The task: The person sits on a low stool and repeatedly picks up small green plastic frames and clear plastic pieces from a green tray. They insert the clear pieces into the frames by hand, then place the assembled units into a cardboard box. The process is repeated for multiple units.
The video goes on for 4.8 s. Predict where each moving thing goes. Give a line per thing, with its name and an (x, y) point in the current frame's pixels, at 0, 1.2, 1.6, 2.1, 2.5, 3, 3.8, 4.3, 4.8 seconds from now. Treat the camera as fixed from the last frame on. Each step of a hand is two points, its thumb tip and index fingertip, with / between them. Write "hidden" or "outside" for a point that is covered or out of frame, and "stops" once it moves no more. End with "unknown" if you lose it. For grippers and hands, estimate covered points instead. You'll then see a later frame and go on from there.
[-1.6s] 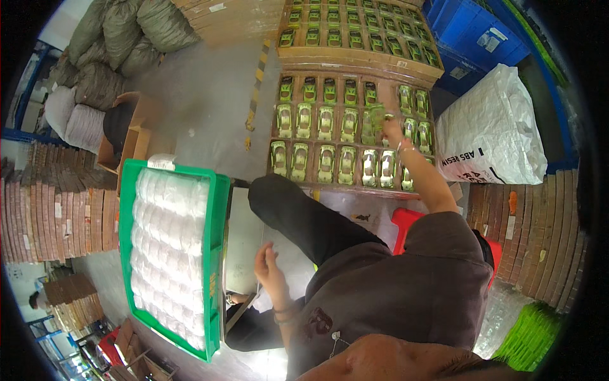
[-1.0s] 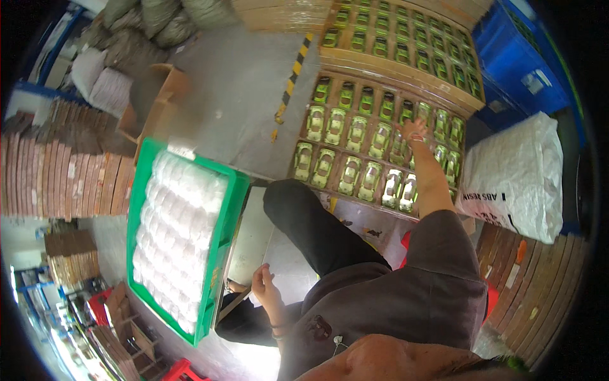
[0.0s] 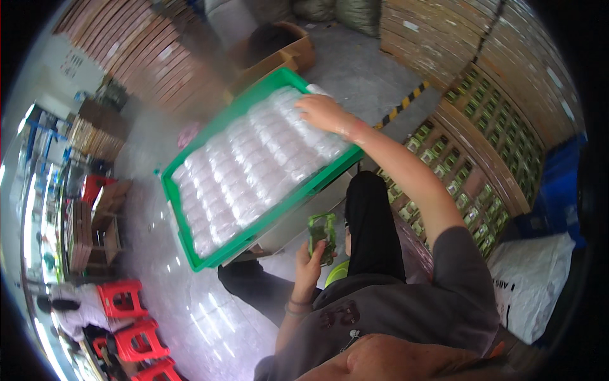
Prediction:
green toy car shell: (323, 238) (331, 224) (333, 225) (333, 225) (333, 228) (328, 222) (347, 217) (414, 203) (472, 182)
clear plastic window piece: hidden (335, 212) (329, 212) (330, 219) (330, 221) (327, 219) (346, 212) (416, 199) hidden
left hand: (321, 242)/(326, 239) (310, 226)/(337, 227) (311, 226)/(337, 224) (312, 226)/(337, 225) (327, 227)/(331, 221) (329, 224)/(330, 223) (343, 218)/(343, 218) (365, 226)/(359, 214) (316, 246)/(318, 244)
right hand: (301, 112)/(301, 110) (344, 209)/(345, 205) (336, 209)/(335, 204) (334, 209)/(329, 203) (333, 223)/(326, 212) (337, 226)/(338, 211) (351, 219)/(355, 219) (415, 211)/(413, 213) (463, 179)/(469, 184)

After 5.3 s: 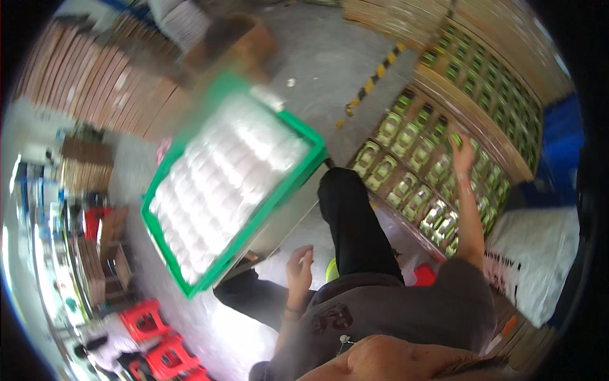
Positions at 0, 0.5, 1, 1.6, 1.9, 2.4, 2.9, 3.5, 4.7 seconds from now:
green toy car shell: (456, 142) (314, 246) (292, 254) (292, 239) (297, 242) (293, 249) (295, 245) (297, 238) (454, 137)
clear plastic window piece: hidden hidden hidden (290, 237) (274, 245) (290, 241) (293, 238) (295, 231) hidden
left hand: (308, 253)/(310, 247) (298, 253)/(312, 235) (277, 259)/(295, 247) (272, 241)/(305, 235) (275, 243)/(304, 235) (277, 245)/(302, 237) (281, 242)/(299, 235) (289, 235)/(292, 241) (296, 252)/(299, 250)
right hand: (451, 139)/(455, 135) (279, 215)/(276, 203) (243, 108)/(241, 103) (294, 222)/(283, 213) (290, 237)/(275, 236) (287, 235)/(282, 232) (293, 234)/(282, 228) (295, 231)/(301, 228) (429, 136)/(438, 136)

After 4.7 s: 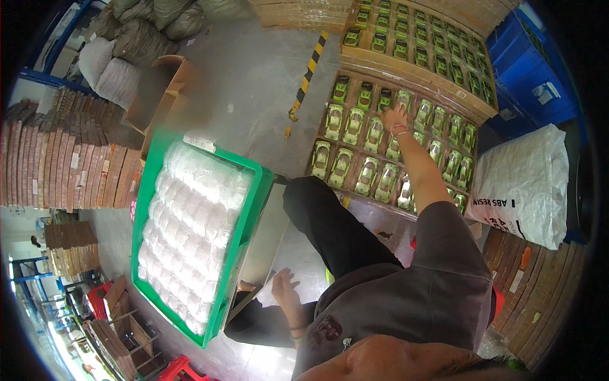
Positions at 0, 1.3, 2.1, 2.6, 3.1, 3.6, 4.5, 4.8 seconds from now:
green toy car shell: (384, 99) (304, 246) (296, 247) (298, 247) (295, 251) (289, 255) (285, 253) (314, 227)
clear plastic window piece: hidden hidden (267, 282) (260, 279) (267, 275) (265, 274) (277, 254) (309, 222)
left hand: (284, 273)/(287, 269) (272, 275)/(292, 260) (261, 278)/(283, 263) (263, 279)/(282, 263) (262, 278)/(283, 260) (261, 278)/(279, 260) (277, 257)/(280, 254) (303, 248)/(298, 236)
right hand: (378, 112)/(387, 109) (238, 195)/(231, 187) (279, 266)/(268, 263) (272, 268)/(259, 266) (264, 261)/(261, 259) (267, 259)/(258, 257) (281, 250)/(287, 247) (328, 229)/(326, 225)

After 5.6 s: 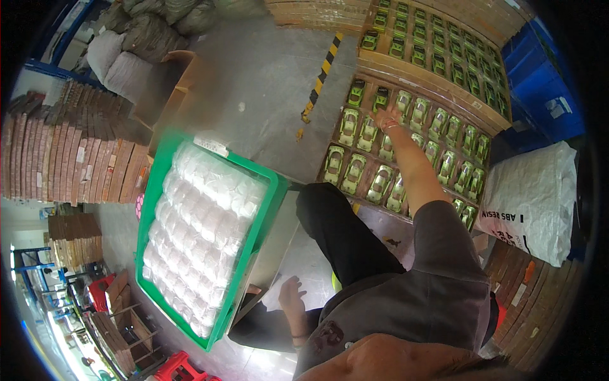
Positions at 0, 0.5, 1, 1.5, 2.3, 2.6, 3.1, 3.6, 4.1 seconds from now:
green toy car shell: (381, 98) (385, 143) (313, 268) (293, 278) (298, 261) (298, 263) (305, 259) (304, 259) (301, 253)
clear plastic window piece: hidden hidden hidden hidden (314, 226) (301, 239) (310, 240) (306, 243) (301, 241)
left hand: (292, 282)/(295, 278) (304, 274)/(301, 264) (301, 279)/(308, 264) (283, 288)/(293, 276) (271, 276)/(303, 262) (270, 284)/(286, 264) (272, 282)/(290, 263) (287, 273)/(287, 269) (280, 272)/(282, 275)
right hand: (370, 114)/(379, 110) (384, 131)/(388, 125) (228, 214)/(232, 202) (185, 157)/(178, 149) (288, 258)/(280, 254) (282, 271)/(272, 268) (284, 266)/(277, 262) (290, 268)/(275, 265) (286, 264)/(288, 261)

